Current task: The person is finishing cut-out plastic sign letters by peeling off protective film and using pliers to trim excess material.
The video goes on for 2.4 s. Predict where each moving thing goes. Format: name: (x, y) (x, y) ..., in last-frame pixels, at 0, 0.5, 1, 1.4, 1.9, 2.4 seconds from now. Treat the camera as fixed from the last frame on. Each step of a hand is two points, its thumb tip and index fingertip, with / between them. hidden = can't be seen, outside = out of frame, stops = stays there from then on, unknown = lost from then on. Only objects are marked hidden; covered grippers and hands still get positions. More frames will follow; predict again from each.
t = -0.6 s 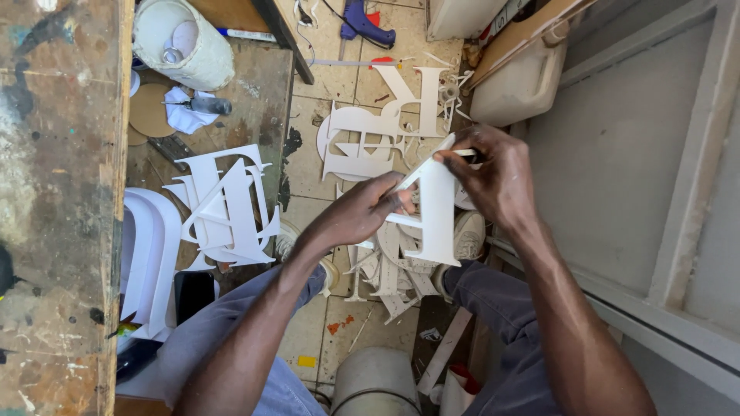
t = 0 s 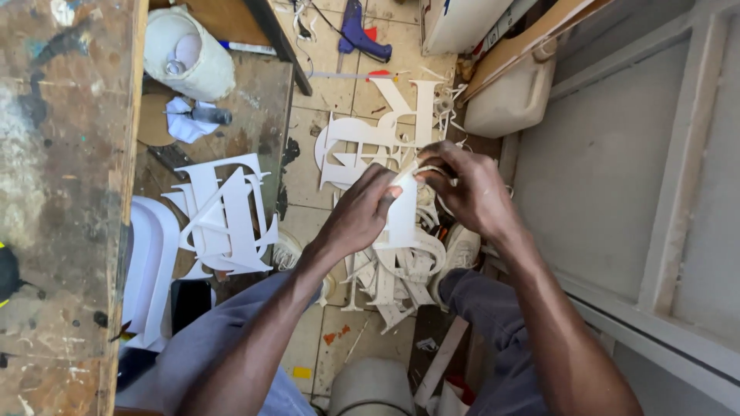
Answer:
white plastic letter A: (401, 211) (405, 205) (394, 202) (390, 202) (380, 201) (329, 159)
thin white plastic strip: (429, 169) (497, 198) (497, 198) (497, 198) (497, 198) hidden
left hand: (395, 189)/(399, 190) (385, 164)/(391, 174) (378, 159)/(387, 172) (376, 159)/(384, 176) (368, 151)/(372, 167) (273, 103)/(290, 127)
right hand: (423, 179)/(422, 165) (413, 170)/(407, 169) (406, 178)/(394, 164) (403, 179)/(389, 169) (397, 192)/(378, 176) (422, 217)/(415, 214)

